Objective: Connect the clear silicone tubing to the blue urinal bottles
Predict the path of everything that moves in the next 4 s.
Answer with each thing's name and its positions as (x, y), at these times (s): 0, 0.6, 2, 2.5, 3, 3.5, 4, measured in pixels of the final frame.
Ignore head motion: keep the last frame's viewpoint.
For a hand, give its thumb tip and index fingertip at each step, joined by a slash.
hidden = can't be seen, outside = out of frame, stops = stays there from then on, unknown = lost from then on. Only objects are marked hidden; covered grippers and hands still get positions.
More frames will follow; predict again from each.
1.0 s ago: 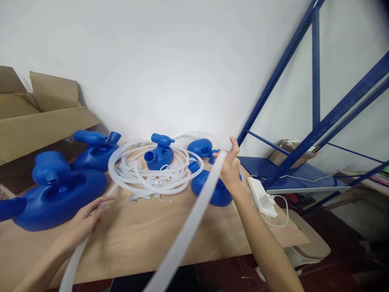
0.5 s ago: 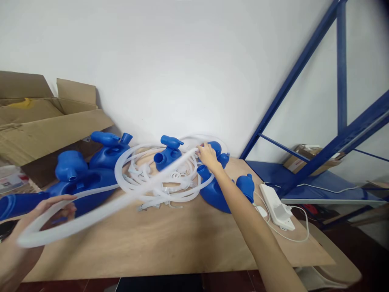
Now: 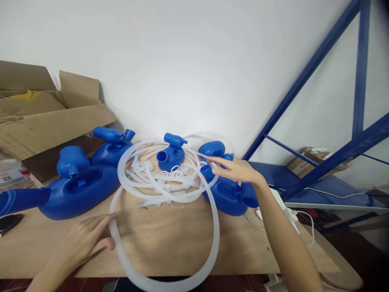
clear corrugated tubing coil: (156, 192) (172, 196) (167, 177) (166, 176) (167, 176) (168, 180) (171, 172)
right hand: (211, 172)/(204, 158) (217, 187)/(208, 181) (180, 144)/(182, 143) (187, 140)/(189, 138) (185, 139)/(187, 139) (186, 148)/(187, 147) unknown

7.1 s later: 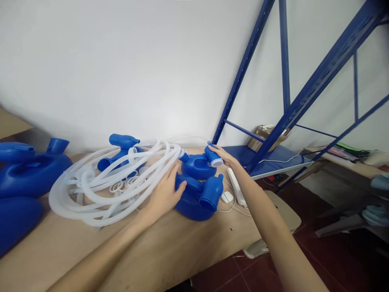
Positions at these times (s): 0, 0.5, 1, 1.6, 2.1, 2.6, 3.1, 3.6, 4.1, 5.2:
clear tube with end cap: (185, 141) (185, 140) (184, 140) (182, 140) (183, 141) (183, 140) (172, 142) (167, 144) (177, 141) (177, 141)
white plastic ring: hidden hidden hidden hidden hidden hidden (178, 155) (178, 155) (180, 155) (146, 158)
left hand: (184, 179)/(180, 163) (192, 159)/(191, 157) unknown
right hand: (208, 144)/(210, 142) (205, 151)/(204, 148) (201, 153)/(204, 150) stops

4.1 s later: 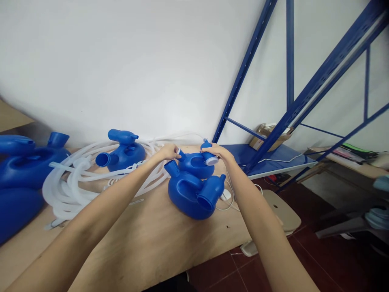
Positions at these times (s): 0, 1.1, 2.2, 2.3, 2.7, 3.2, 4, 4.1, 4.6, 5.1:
clear tube with end cap: (173, 137) (173, 137) (173, 137) (173, 137) (172, 124) (160, 130) (158, 133) (156, 134) (157, 144) (158, 145)
blue urinal bottle: (196, 165) (195, 165) (188, 160) (191, 162) (187, 164) stops
blue funnel attachment: hidden (208, 152) (214, 157) (217, 155) (210, 145) (201, 150) (207, 156) (206, 159) (199, 161) (216, 166)
white plastic ring: (178, 152) (143, 154) hidden hidden hidden hidden hidden hidden hidden hidden
white plastic collar ring: hidden (212, 162) (221, 166) (224, 166) hidden hidden hidden hidden hidden hidden
left hand: (181, 156)/(177, 155) (149, 152)/(142, 156) (185, 161)/(182, 157) (185, 160)/(182, 155) (196, 137)/(190, 128) (179, 140)/(186, 142) (193, 157)/(195, 147) (193, 161)/(192, 154) (195, 166)/(185, 160) (201, 167)/(209, 154)

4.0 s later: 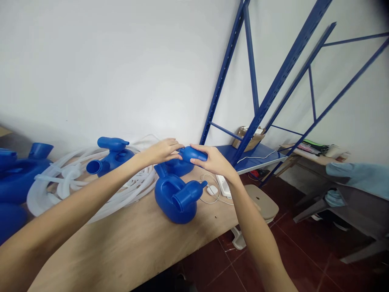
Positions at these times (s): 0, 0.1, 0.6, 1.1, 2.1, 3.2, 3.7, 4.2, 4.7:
clear tube with end cap: (149, 138) (147, 139) (148, 148) stops
blue funnel attachment: (193, 156) (193, 158) (187, 160) (202, 164) (212, 155) (72, 256) (81, 230) (77, 169) (87, 148)
white plastic collar ring: hidden hidden hidden hidden hidden (112, 233) (116, 210) (99, 153) (111, 139)
left hand: (181, 157)/(183, 149) (182, 161)/(181, 155) (184, 166)/(175, 161) (189, 166)/(196, 154) (190, 152)/(188, 140) (65, 261)/(82, 232) (68, 234)/(88, 215) (61, 166)/(73, 166) (74, 141)/(81, 143)
right hand: (190, 159)/(187, 145) (190, 163)/(186, 149) (189, 166)/(184, 154) (200, 159)/(198, 153) (209, 155)/(209, 145) (95, 225)/(92, 233) (117, 195)/(111, 199) unknown

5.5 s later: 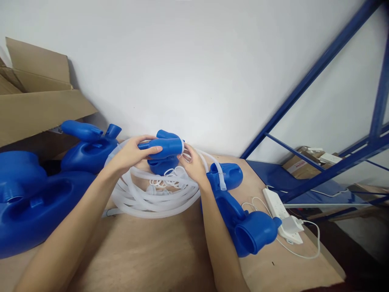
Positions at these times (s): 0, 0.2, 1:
blue funnel attachment: (162, 149) (162, 150) (147, 145)
white plastic collar ring: (182, 146) (186, 150) (180, 162)
left hand: (165, 146)/(162, 140) (164, 149)/(163, 141) (153, 145)/(147, 134)
right hand: (178, 155)/(178, 143) (182, 151)/(182, 153) (176, 157)/(178, 161)

